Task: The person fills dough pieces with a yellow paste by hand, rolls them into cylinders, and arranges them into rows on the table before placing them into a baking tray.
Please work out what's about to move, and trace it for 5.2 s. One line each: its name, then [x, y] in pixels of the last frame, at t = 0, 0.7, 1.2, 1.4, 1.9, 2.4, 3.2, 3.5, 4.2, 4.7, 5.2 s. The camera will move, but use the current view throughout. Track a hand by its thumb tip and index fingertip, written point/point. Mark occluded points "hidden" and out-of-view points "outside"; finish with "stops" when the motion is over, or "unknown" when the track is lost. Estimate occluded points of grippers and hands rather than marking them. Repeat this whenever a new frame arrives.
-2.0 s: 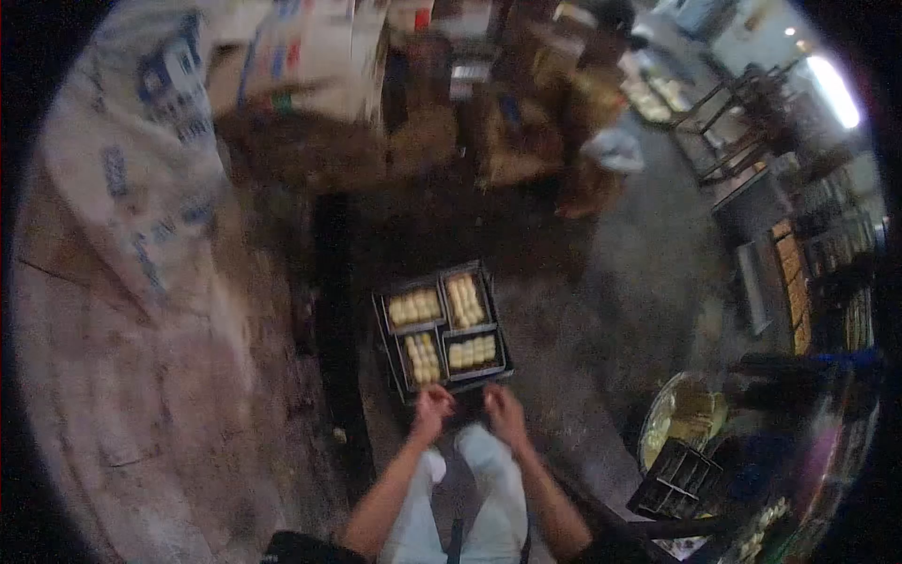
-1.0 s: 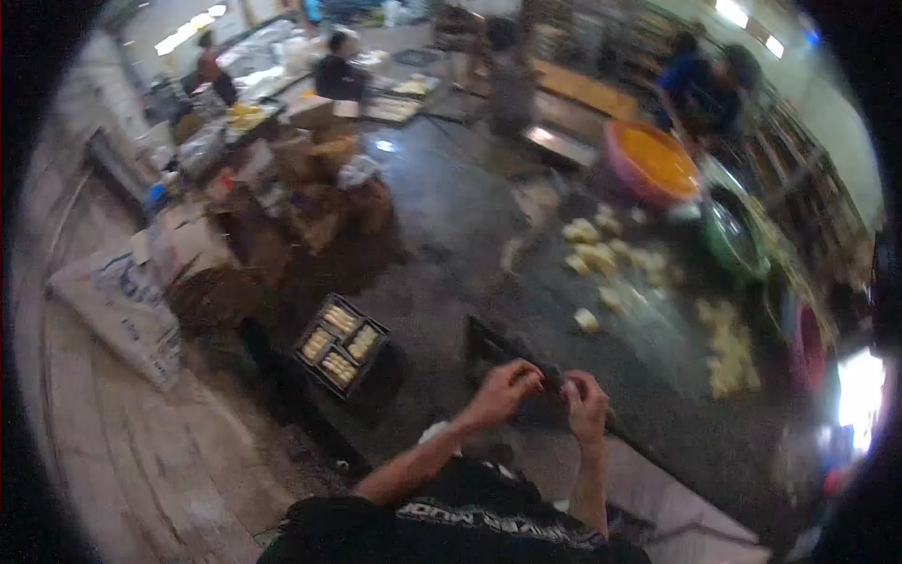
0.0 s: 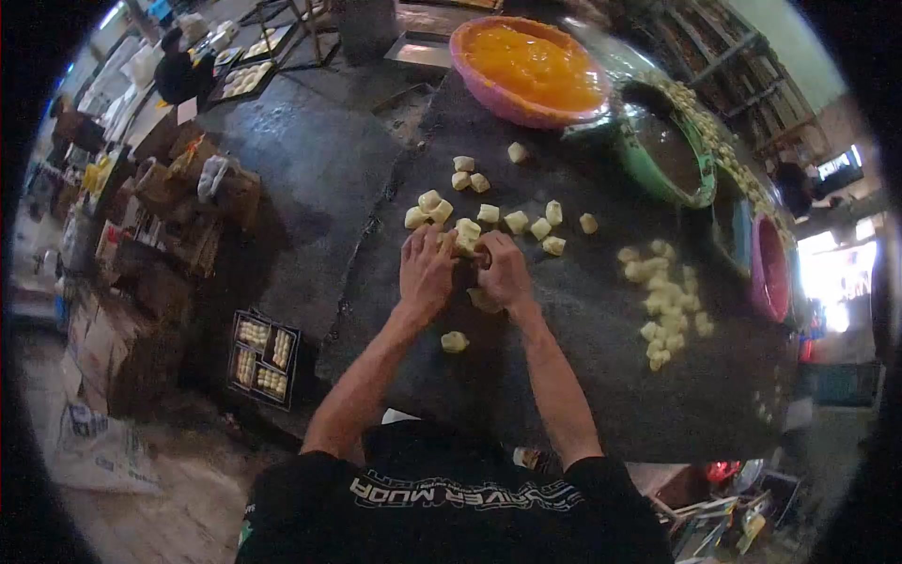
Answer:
stretchy pale dough piece: [469, 243] [612, 304] [559, 303] [662, 296] [564, 306] stops
elongated dough lump: [464, 228] [487, 258] stops
small dough lump: hidden hidden hidden [359, 291] [417, 313] [401, 293] stops
pale dough piece: [540, 228] [540, 228] [540, 228] [540, 228] [542, 223] [498, 303] [531, 290] [530, 296] [543, 322] [537, 310] [529, 83]
pale dough piece: [479, 182] [479, 182] [479, 182] [479, 182] [479, 182] [479, 182] [566, 253] [540, 322] hidden hidden hidden
left hand: [448, 251]/[447, 229] [486, 288]/[469, 266] [454, 313]/[458, 318] [348, 278]/[360, 278] [424, 317]/[410, 308] [497, 309]/[500, 303] [544, 289]/[543, 270] [538, 317]/[537, 321] [481, 225]/[488, 215] [563, 324]/[584, 285] [512, 249]/[506, 246]
right hand: [479, 256]/[482, 245] [650, 289]/[646, 278] [630, 293]/[653, 285] [679, 298]/[684, 284] [547, 226]/[547, 220] [506, 318]/[508, 289] [572, 264]/[575, 247] [548, 326]/[547, 312] [544, 333]/[550, 316] [566, 294]/[545, 281] [529, 74]/[523, 78]

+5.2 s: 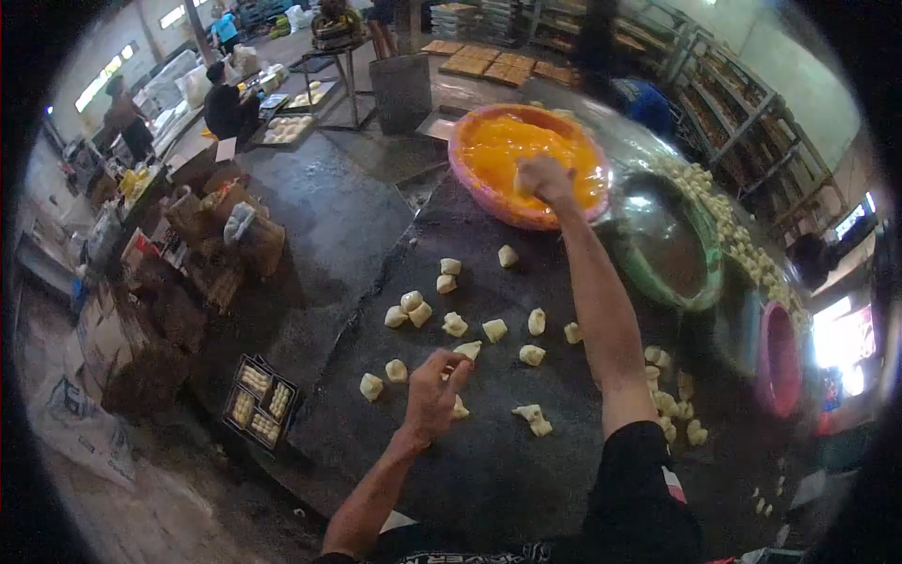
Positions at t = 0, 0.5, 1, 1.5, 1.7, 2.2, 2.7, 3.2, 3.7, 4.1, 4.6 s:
pale dough piece: [459, 409] [459, 409] [459, 409] [459, 409] [459, 409] [459, 409] [444, 401] [451, 458] [526, 196] [470, 368] [355, 462]
pale dough piece: [526, 180] [480, 385] [380, 469] [435, 496] [460, 457] [487, 436] [481, 435] [475, 434] stops
left hand: [470, 365]/[467, 360] [440, 380]/[459, 373] [364, 473]/[378, 462] [419, 512]/[430, 498] [447, 448]/[461, 440] [478, 439]/[484, 435] [370, 471]/[376, 470] [474, 477]/[490, 438] [455, 353]/[455, 348] [441, 372]/[458, 363] [344, 458]/[351, 441]
right hand: [524, 172]/[520, 175] [477, 411]/[480, 395] [366, 522]/[377, 509] [440, 511]/[441, 502] [470, 480]/[468, 478] [491, 448]/[495, 437] [447, 411]/[446, 406] [467, 445]/[452, 440] [534, 173]/[521, 186] [468, 384]/[476, 364] [354, 505]/[358, 498]

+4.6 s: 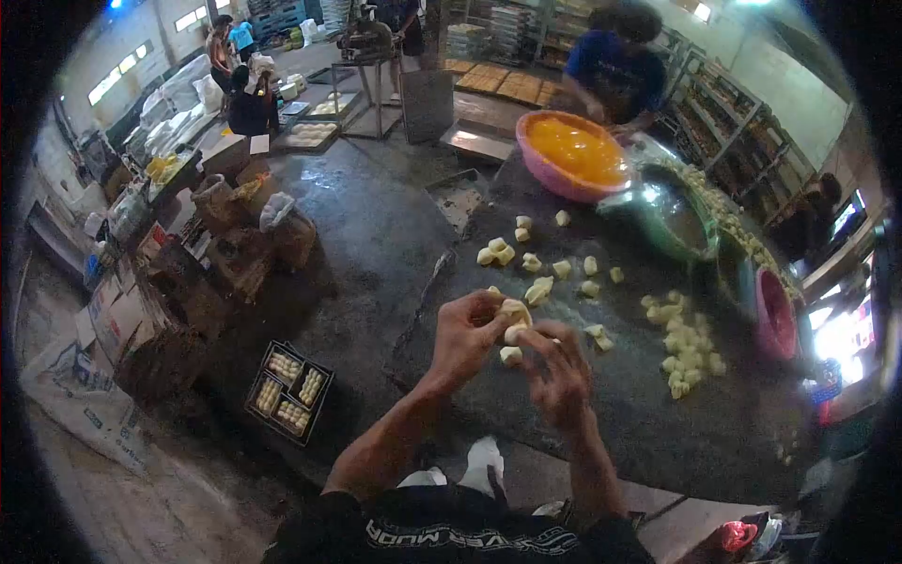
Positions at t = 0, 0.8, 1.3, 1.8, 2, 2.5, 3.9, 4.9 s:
pale dough piece: [514, 319] [551, 372] [566, 359] [556, 355] stops
stretchy pale dough piece: [599, 337] [599, 337] [599, 337] [602, 344] [608, 366] [567, 277] [490, 348] [558, 330]
left hand: [510, 311]/[512, 300] [553, 361]/[558, 360] [565, 354]/[567, 345] [527, 356]/[536, 347] [522, 365]/[530, 356] [592, 278]/[591, 267] [465, 353]/[470, 324] [553, 320]/[554, 314]
right hand: [526, 347]/[530, 338] [574, 369]/[571, 359] [574, 351]/[576, 343] [608, 352]/[607, 342] [613, 374]/[613, 365] [598, 269]/[582, 274] [494, 328]/[495, 320] [560, 325]/[558, 322]

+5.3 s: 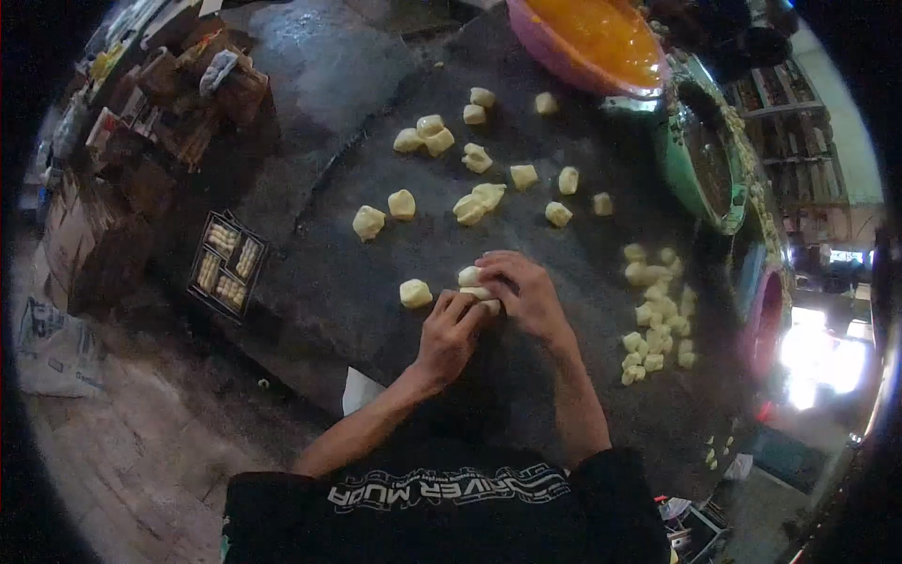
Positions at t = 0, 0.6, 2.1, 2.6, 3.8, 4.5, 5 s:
elongated dough lump: [479, 203] [581, 278] hidden [504, 222] stops
pale dough piece: [475, 114] [475, 114] [439, 206] hidden hidden hidden hidden
pale dough piece: [482, 97] [482, 97] [482, 97] [479, 95] [590, 41] [619, 214] [639, 310]
left hand: [483, 324]/[486, 312] [403, 351]/[401, 341] [427, 195]/[431, 195] [403, 133]/[412, 120] [499, 176]/[497, 157] [638, 212]/[642, 206] [643, 300]/[652, 295]
right hand: [484, 284]/[485, 270] [584, 299]/[586, 289] [429, 211]/[435, 182] [482, 89]/[485, 79] [615, 15]/[588, 21] [616, 253]/[612, 258] [641, 303]/[629, 297]

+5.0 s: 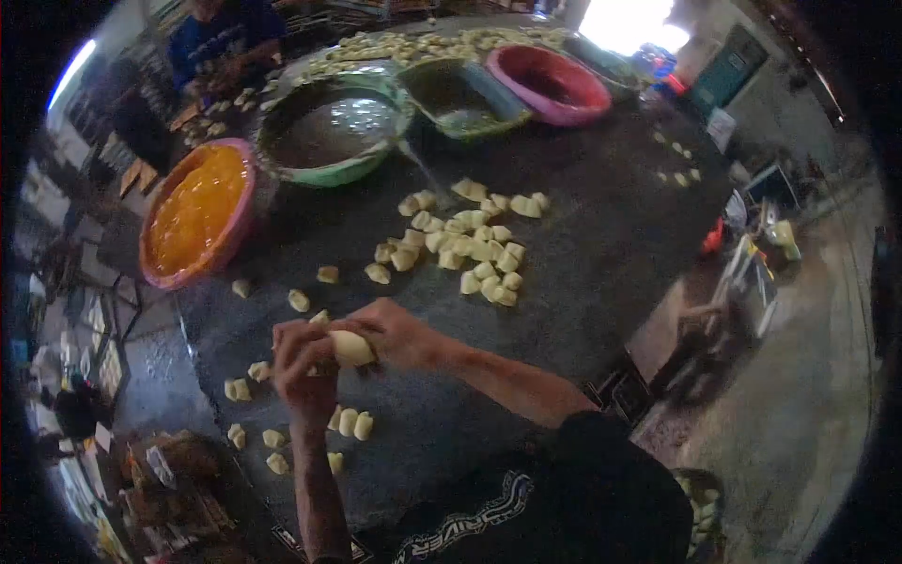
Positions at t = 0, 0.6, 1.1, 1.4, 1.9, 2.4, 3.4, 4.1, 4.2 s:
pale dough piece: [350, 347] [307, 386] [314, 400] stops
pale dough piece: [316, 325] [316, 325] [316, 325] [317, 317] [313, 355] [299, 412] [275, 352] [308, 179] [313, 231]
left hand: [335, 346]/[331, 339] [307, 386]/[306, 376] [309, 416]/[304, 406] [294, 429]/[292, 421] [290, 392]/[287, 377] [289, 418]/[293, 414] [300, 350]/[290, 326] [311, 330]/[312, 323] [312, 326]/[316, 317]
right hand: [341, 346]/[339, 350] [310, 377]/[299, 375] [330, 381]/[323, 371] [304, 319]/[307, 310] [313, 370]/[297, 350] [293, 410]/[289, 411] [291, 331]/[289, 349] [299, 149]/[293, 166] [302, 201]/[296, 219]

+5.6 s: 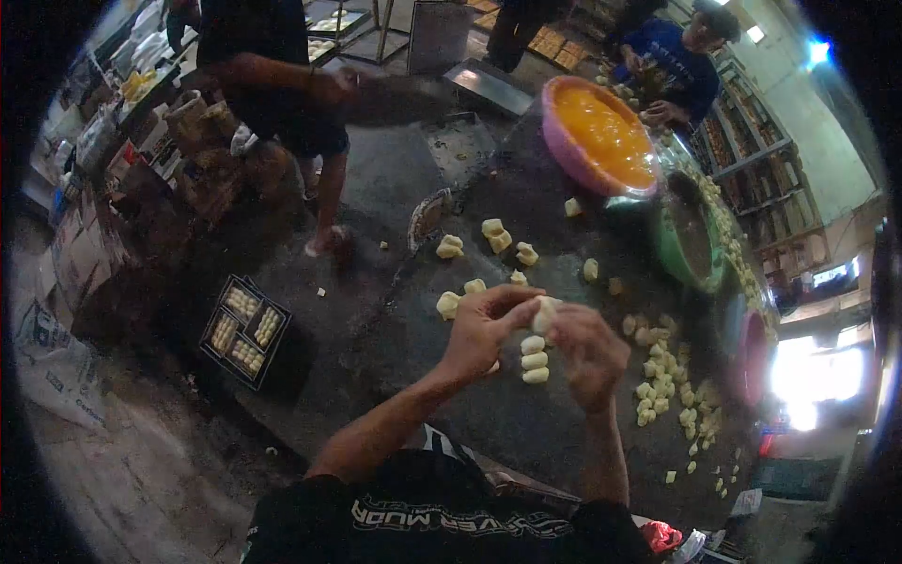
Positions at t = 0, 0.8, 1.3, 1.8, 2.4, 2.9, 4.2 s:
pale dough piece: [526, 254] [526, 254] [526, 254] [526, 253] [557, 225] [578, 265] [553, 372]
pale dough piece: [577, 330] [577, 330] [558, 339] stops
pale dough piece: [544, 313] [565, 347] [560, 355] stops
left hand: [536, 307]/[543, 295] [570, 352]/[571, 344] [539, 350]/[540, 335] [487, 329]/[489, 323] [554, 269]/[545, 262] [575, 284]/[577, 277] [561, 364]/[562, 357]
right hand: [554, 335]/[556, 330] [571, 356]/[576, 339] [563, 364]/[557, 331] [531, 261]/[529, 251] [588, 253]/[571, 233] [604, 229]/[586, 241] [573, 394]/[579, 391]

